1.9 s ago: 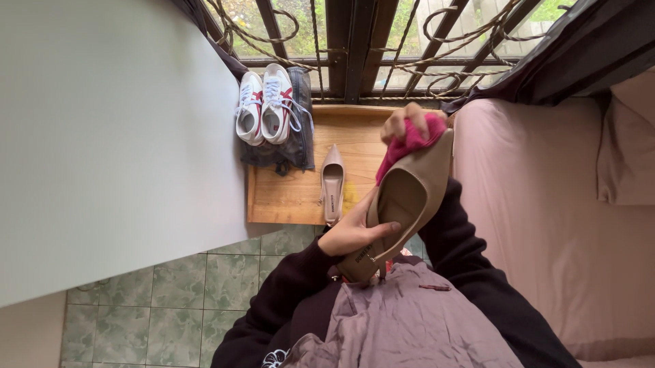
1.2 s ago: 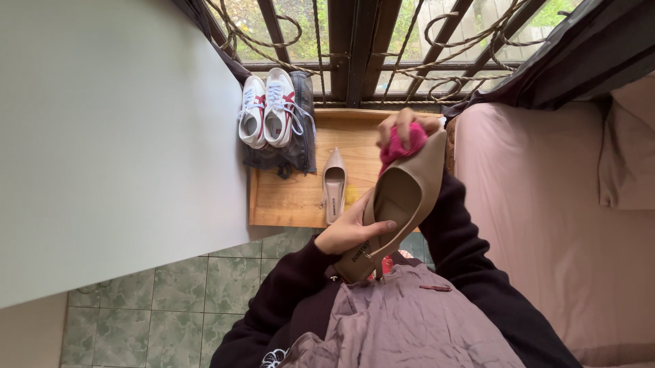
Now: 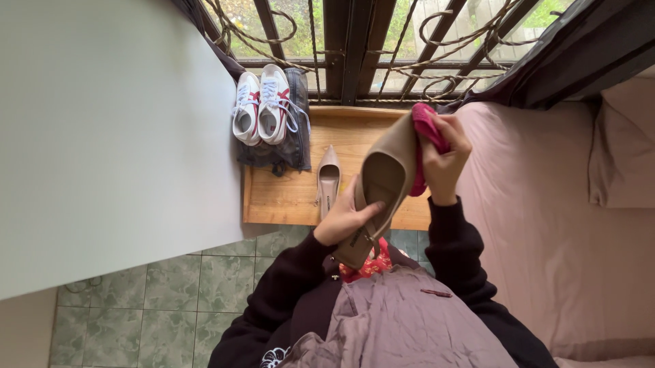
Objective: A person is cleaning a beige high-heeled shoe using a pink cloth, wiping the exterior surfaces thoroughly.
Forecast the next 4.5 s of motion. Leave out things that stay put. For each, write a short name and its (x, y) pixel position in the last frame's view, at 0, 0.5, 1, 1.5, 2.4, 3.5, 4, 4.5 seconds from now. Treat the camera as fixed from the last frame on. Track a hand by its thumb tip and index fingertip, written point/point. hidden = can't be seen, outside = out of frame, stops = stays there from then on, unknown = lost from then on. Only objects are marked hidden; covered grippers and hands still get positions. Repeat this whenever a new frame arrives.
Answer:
beige pointed slingback shoe: (382, 186) (374, 177) (356, 151) (366, 165) (364, 141) (376, 161) (371, 175) (364, 175)
pink cloth: (426, 139) (417, 163) (390, 181) (401, 177) (382, 190) (408, 177) (400, 177) (392, 181)
left hand: (387, 203)/(377, 173) (380, 195)/(367, 172) (362, 169)/(350, 148) (376, 183)/(362, 163) (364, 160)/(352, 142) (372, 165)/(371, 151) (362, 176)/(380, 188) (360, 174)/(380, 179)
right hand: (420, 128)/(423, 117) (412, 150)/(414, 137) (387, 170)/(387, 155) (398, 163)/(401, 148) (374, 194)/(370, 183) (416, 166)/(416, 144) (404, 168)/(403, 153) (394, 173)/(391, 164)

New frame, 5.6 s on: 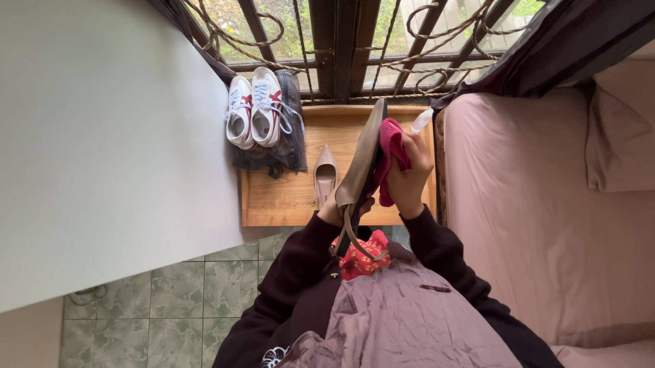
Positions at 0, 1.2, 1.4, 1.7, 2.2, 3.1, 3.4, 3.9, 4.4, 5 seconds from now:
beige pointed slingback shoe: (359, 174) (355, 169) (358, 170) (355, 169) (355, 173) (350, 171) (345, 167) (349, 169) (347, 167) (354, 166)
pink cloth: (391, 153) (399, 127) (393, 122) (388, 139) (391, 131) (380, 151) (381, 157) (377, 159) (387, 163) (376, 159)
left hand: (363, 180)/(370, 181) (311, 206)/(327, 207) (310, 205)/(327, 208) (350, 177)/(369, 179) (349, 171)/(373, 173) (333, 162)/(364, 182) (324, 152)/(366, 162) (347, 161)/(366, 179) (340, 165)/(359, 169) (353, 154)/(365, 154)
right hand: (389, 145)/(389, 134) (402, 112)/(399, 107) (390, 109)/(390, 101) (390, 124)/(384, 114) (391, 115)/(386, 104) (382, 143)/(379, 127) (389, 149)/(384, 129) (380, 153)/(376, 138) (393, 153)/(389, 132) (376, 154)/(375, 142)

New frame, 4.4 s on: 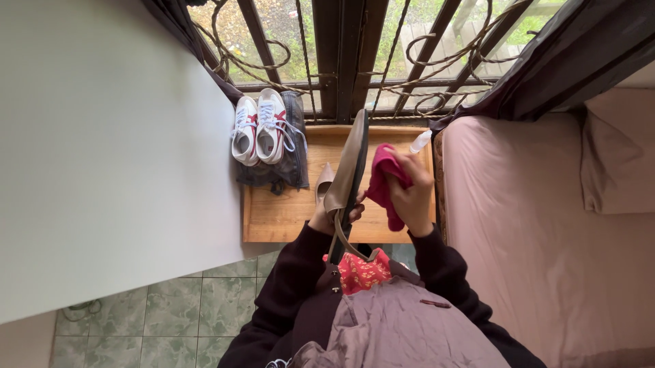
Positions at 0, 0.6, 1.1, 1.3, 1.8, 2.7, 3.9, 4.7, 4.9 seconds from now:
beige pointed slingback shoe: (347, 184) (354, 183) (349, 182) (346, 177) (346, 173) (345, 169) (341, 151) stops
pink cloth: (386, 180) (375, 176) (375, 182) (378, 183) (366, 181) (366, 194) (360, 209) (366, 213) (370, 210)
left hand: (340, 182)/(358, 186) (353, 171)/(365, 171) (343, 184)/(356, 180) (338, 183)/(353, 181) (328, 185)/(346, 184) (348, 149)/(362, 135) (319, 158)/(352, 146) (351, 162)/(349, 156) (353, 157)/(351, 152)
right hand: (391, 170)/(388, 151) (375, 172)/(374, 160) (373, 176)/(372, 163) (385, 179)/(378, 162) (371, 177)/(363, 164) (367, 197)/(359, 182) (356, 211)/(354, 196) (361, 224)/(360, 201) (362, 216)/(361, 195)

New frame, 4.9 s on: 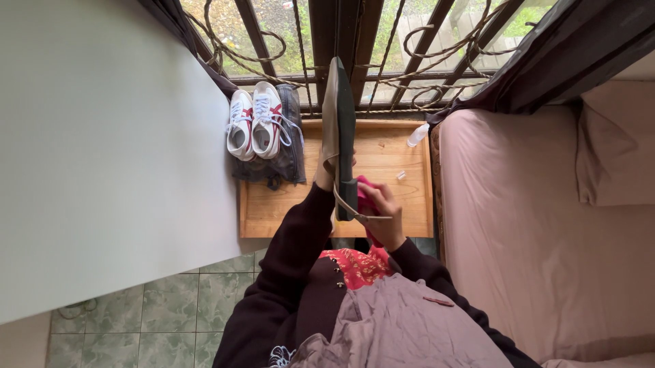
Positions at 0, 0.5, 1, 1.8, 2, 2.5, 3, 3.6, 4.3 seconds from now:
beige pointed slingback shoe: (339, 138) (339, 135) (337, 133) (336, 135) (336, 139) (348, 157) (344, 161) (350, 167) (350, 165)
pink cloth: (366, 201) (365, 202) (372, 204) (371, 208) (361, 212) (369, 179) (374, 181) (374, 135) (377, 154)
left hand: (349, 147)/(347, 143) (350, 142)/(343, 135) (349, 140)/(338, 120) (341, 136)/(337, 135) (351, 150)/(342, 141) (360, 158)/(360, 148) (342, 161)/(345, 163) (365, 128)/(372, 125) (345, 155)/(353, 161)
right hand: (358, 207)/(358, 186) (360, 201)/(362, 188) (379, 203)/(366, 190) (369, 200)/(366, 187) (362, 207)/(356, 190) (355, 177)/(364, 156) (377, 171)/(375, 158) (375, 125)/(369, 110) (376, 138)/(374, 131)

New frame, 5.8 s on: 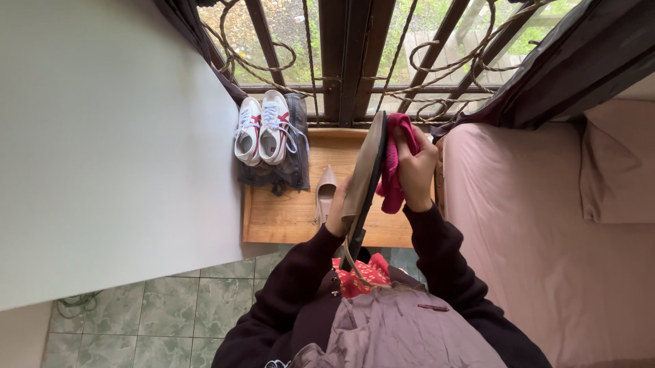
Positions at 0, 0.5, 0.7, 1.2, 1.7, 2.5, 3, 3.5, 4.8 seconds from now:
beige pointed slingback shoe: (363, 186) (352, 171) (345, 171) (360, 172) (360, 182) (349, 168) stops
pink cloth: (395, 158) (378, 183) (371, 198) (390, 193) (392, 181) (371, 200) (376, 204) (371, 207) (383, 207)
left hand: (369, 190)/(367, 178) (364, 178)/(353, 154) (351, 174)/(343, 157) (353, 171)/(348, 168) (362, 183)/(353, 171) (350, 167)/(341, 162) (352, 168)/(342, 159) (354, 169)/(343, 158) (356, 172)/(346, 166)
right hand: (397, 129)/(393, 128) (370, 164)/(367, 160) (362, 181)/(359, 174) (397, 168)/(392, 159) (385, 170)/(391, 153) (371, 202)/(362, 191) (376, 208)/(358, 199) (368, 212)/(351, 203) (378, 191)/(372, 177)

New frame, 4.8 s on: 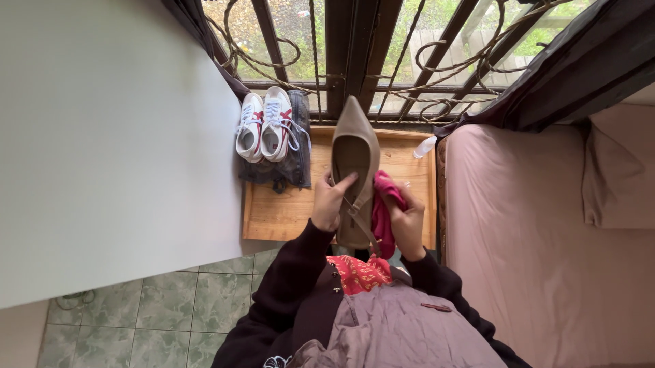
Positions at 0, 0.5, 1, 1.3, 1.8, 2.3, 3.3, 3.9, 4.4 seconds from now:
beige pointed slingback shoe: (354, 171) (357, 176) (362, 182) (348, 166) (355, 171) (354, 170) (353, 172) (366, 190) (366, 192)
pink cloth: (385, 208) (388, 204) (395, 193) (374, 206) (374, 207) (373, 207) (372, 208) (397, 169) (400, 172)
left hand: (359, 171)/(348, 164) (363, 174)/(351, 164) (361, 180)/(351, 169) (353, 167)/(341, 156) (356, 176)/(345, 159) (354, 177)/(343, 160) (356, 177)/(346, 162) (372, 192)/(361, 173) (371, 194)/(361, 171)
right hand: (380, 191)/(375, 177) (388, 188)/(384, 176) (398, 182)/(393, 165) (370, 205)/(363, 195) (363, 214)/(356, 202) (361, 212)/(353, 200) (372, 209)/(359, 200) (392, 169)/(386, 159) (397, 169)/(390, 160)

